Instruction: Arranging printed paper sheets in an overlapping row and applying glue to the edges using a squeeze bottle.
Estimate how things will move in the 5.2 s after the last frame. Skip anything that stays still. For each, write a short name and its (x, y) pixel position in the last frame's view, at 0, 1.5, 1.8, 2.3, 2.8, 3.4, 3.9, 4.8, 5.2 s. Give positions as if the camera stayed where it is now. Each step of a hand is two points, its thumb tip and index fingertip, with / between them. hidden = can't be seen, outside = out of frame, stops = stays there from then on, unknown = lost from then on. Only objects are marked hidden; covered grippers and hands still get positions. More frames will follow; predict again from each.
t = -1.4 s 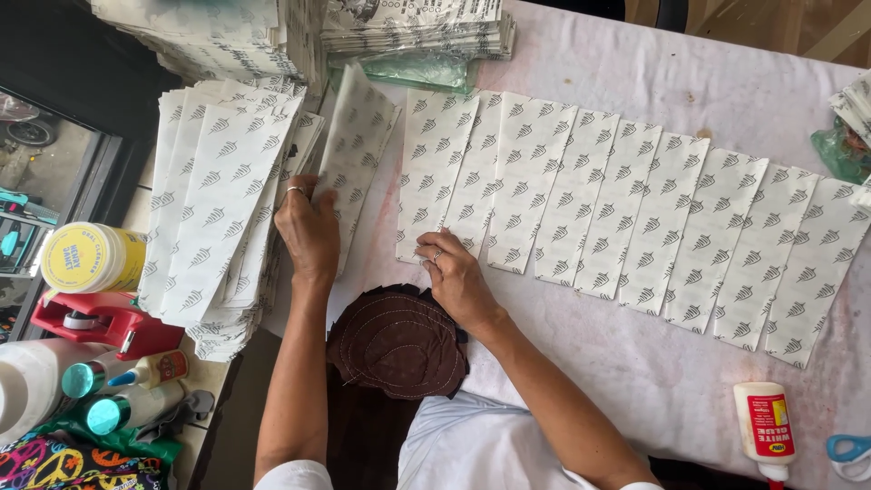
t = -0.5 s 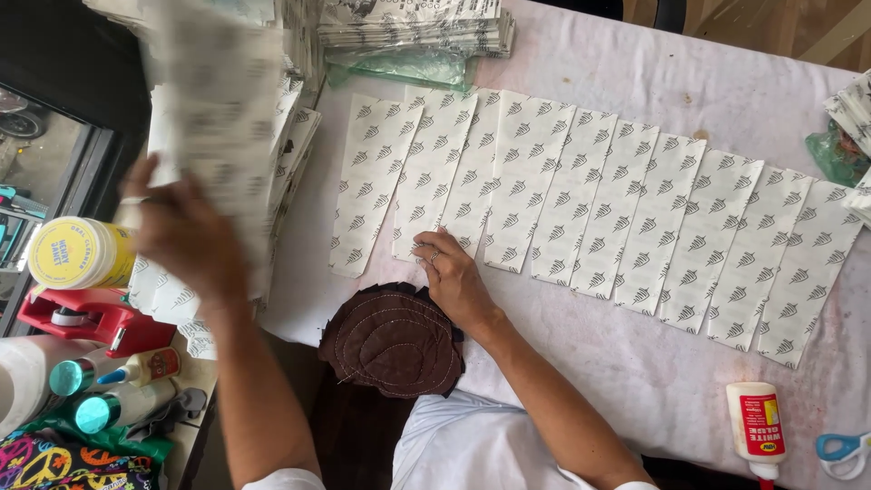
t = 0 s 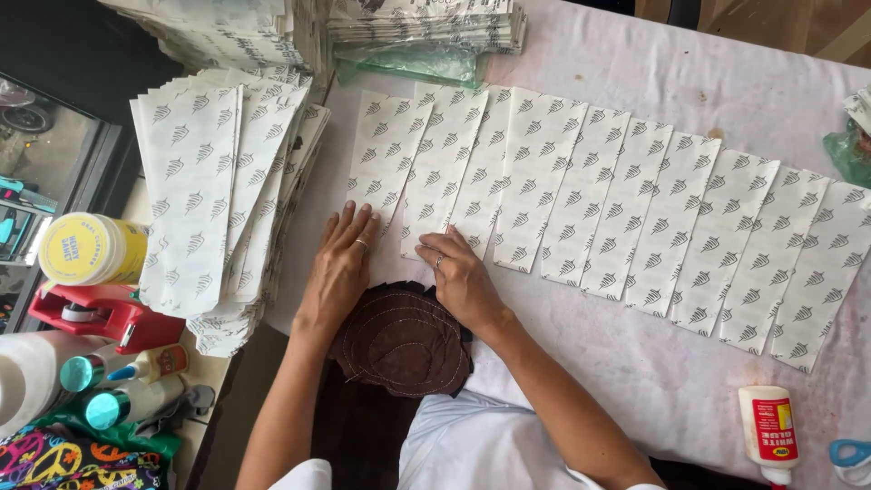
left hand: (367, 243)/(380, 218) (374, 244)/(369, 241) (369, 241)/(370, 238) (363, 247)/(377, 251) (431, 250)/(449, 253) (579, 384)/(601, 391) (554, 384)/(581, 393) (491, 340)/(508, 344) (678, 358)/(708, 356)
right hand: (431, 261)/(417, 253) (385, 250)/(388, 250) (389, 251)/(386, 251) (555, 271)/(565, 236) (748, 309)/(754, 290) (596, 267)/(601, 243) (530, 249)/(530, 221) (439, 258)/(433, 239) (764, 452)/(802, 423)

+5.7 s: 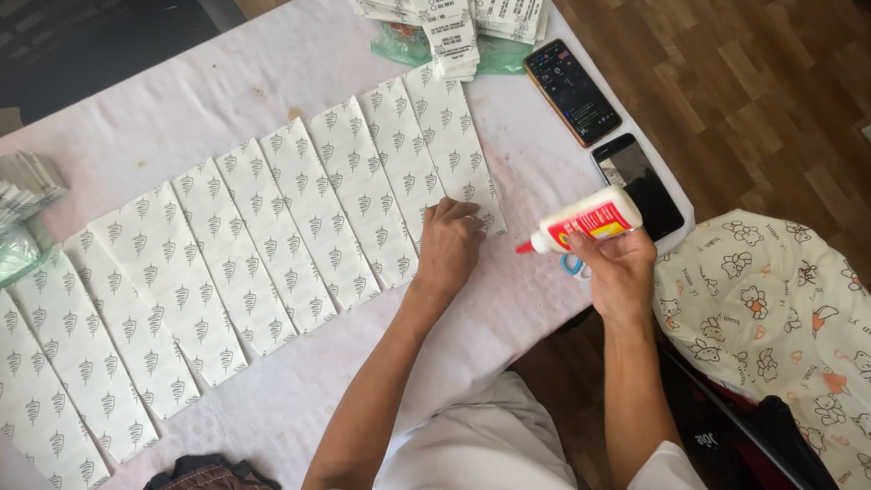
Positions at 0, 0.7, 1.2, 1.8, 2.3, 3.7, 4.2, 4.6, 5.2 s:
white glue bottle with red label: (589, 222) (543, 222) (538, 222) (555, 216) (541, 217) (525, 227) (518, 228) (500, 234) (460, 244)
left hand: (478, 232)/(479, 224) (487, 251)/(484, 221) (487, 245)/(484, 221) (483, 230)/(483, 221) (464, 220)/(478, 220) (443, 255)/(440, 239) (429, 244)/(438, 240) (426, 243)/(436, 242) (394, 281)/(388, 261)
right hand: (568, 241)/(596, 208) (533, 236)/(560, 216) (527, 235)/(553, 217) (542, 227)/(570, 207) (529, 231)/(559, 211) (517, 238)/(541, 220) (511, 241)/(536, 222) (490, 245)/(515, 223) (453, 255)/(470, 230)

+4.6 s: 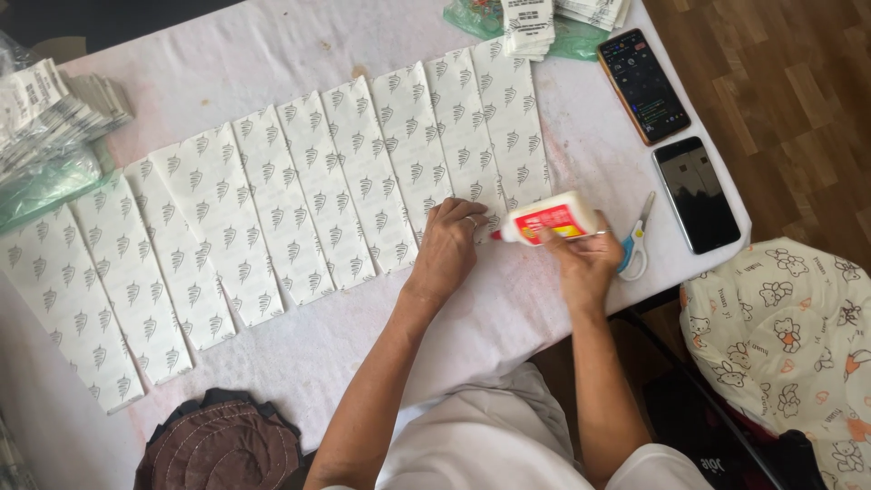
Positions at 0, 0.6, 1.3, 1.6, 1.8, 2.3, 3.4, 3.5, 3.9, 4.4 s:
white glue bottle with red label: (550, 222) (510, 226) (514, 230) (485, 233) (526, 226) (457, 238) (464, 235) (482, 231) (414, 244) (400, 249)
left hand: (474, 222)/(483, 223) (437, 256)/(434, 235) (438, 252)/(434, 232) (423, 239)/(431, 230) (419, 236)/(432, 233) (389, 276)/(384, 255) (377, 258)/(384, 253) (374, 258)/(383, 254) (342, 288)/(338, 272) (350, 291)/(339, 269)
right hand: (536, 233)/(564, 213) (498, 238)/(519, 215) (505, 242)/(529, 222) (474, 247)/(497, 225) (517, 237)/(541, 215) (449, 253)/(467, 228) (457, 249)/(476, 225) (474, 242)/(495, 218) (407, 258)/(423, 230) (393, 264)/(407, 239)

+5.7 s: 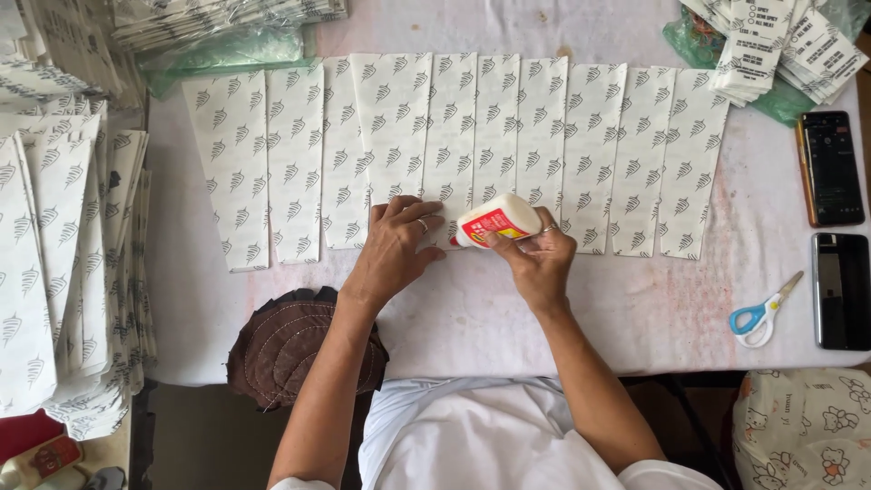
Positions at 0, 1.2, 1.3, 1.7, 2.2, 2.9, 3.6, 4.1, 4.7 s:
white glue bottle with red label: (497, 223) (503, 226) (486, 225) (519, 223) (530, 226) (419, 220) (451, 217) (457, 225) (473, 220)
left hand: (441, 253)/(440, 226) (440, 237)/(441, 220) (436, 228)/(443, 220) (429, 220)/(439, 223) (421, 221)/(430, 226) (392, 254)/(384, 230) (390, 238)/(388, 222) (385, 242)/(386, 223) (338, 225)/(353, 231)
right hand: (490, 236)/(510, 219) (493, 240)/(514, 223) (476, 238)/(498, 221) (512, 236)/(533, 220) (518, 238)/(544, 221) (408, 235)/(427, 216) (440, 233)/(459, 213) (448, 238)/(468, 221) (465, 231)/(484, 211)

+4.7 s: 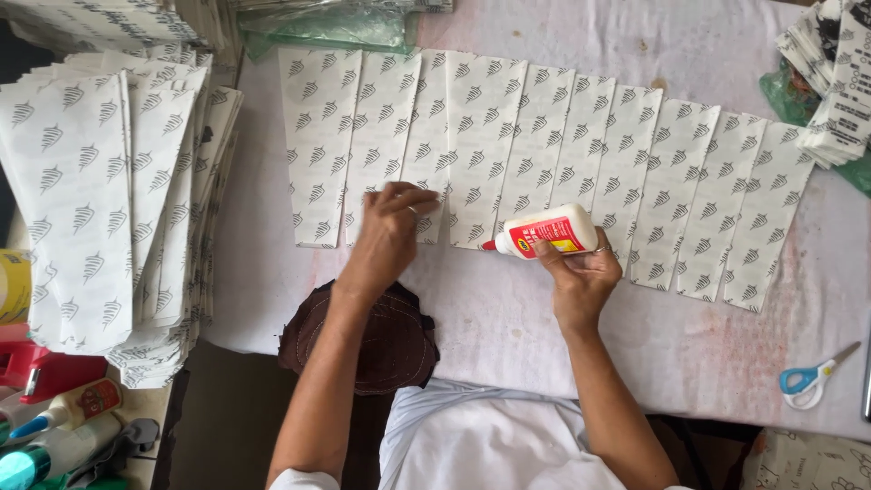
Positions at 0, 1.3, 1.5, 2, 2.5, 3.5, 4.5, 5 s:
white glue bottle with red label: (548, 234) (436, 218) (468, 218) (438, 218) (484, 211) (424, 217) (382, 211) (320, 213)
left hand: (416, 218)/(429, 226) (405, 252)/(398, 231) (405, 245)/(407, 224) (401, 228)/(404, 224) (358, 218)/(361, 215) (358, 246)/(356, 226) (306, 234)/(306, 222) (301, 257)/(304, 223)
right hand: (539, 244)/(562, 228) (427, 232)/(445, 215) (453, 233)/(473, 213) (428, 232)/(448, 216) (473, 223)/(495, 203) (411, 232)/(428, 212) (363, 230)/(381, 207) (312, 234)/(329, 213)

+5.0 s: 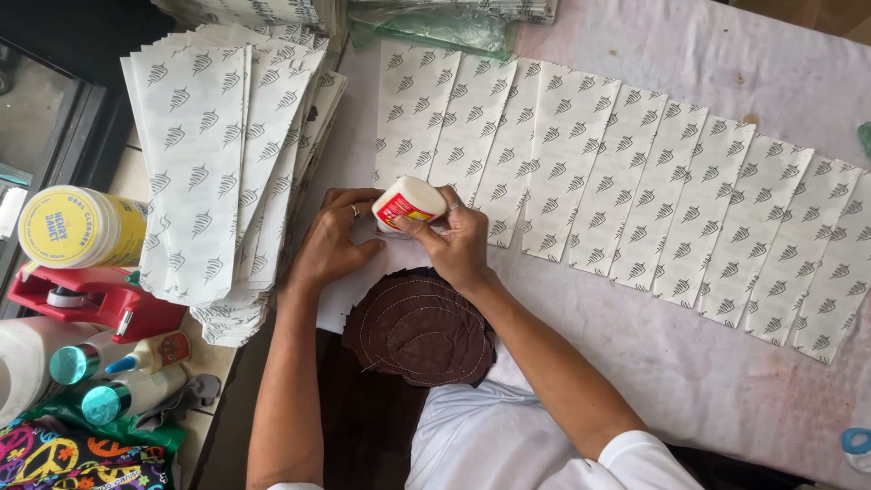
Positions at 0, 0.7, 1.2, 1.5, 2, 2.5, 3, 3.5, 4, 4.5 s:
white glue bottle with red label: (408, 204) (410, 208) (419, 212) (453, 211) (602, 343) (596, 321) stops
left hand: (380, 243)/(389, 211) (375, 224)/(389, 210) (364, 217)/(391, 213) (362, 215)/(393, 210) (581, 244)/(602, 235) (798, 350)/(813, 345) (800, 337)/(798, 333) (787, 323)/(783, 321) (782, 324)/(797, 311) (783, 328)/(802, 313)
right hand: (401, 223)/(420, 205) (403, 222)/(422, 206) (406, 231)/(425, 211) (447, 225)/(463, 205) (609, 345)/(622, 330) (836, 367)/(855, 347) (838, 357)/(839, 350) (837, 343)/(851, 353) (836, 342)/(864, 343) (841, 345)/(866, 344)

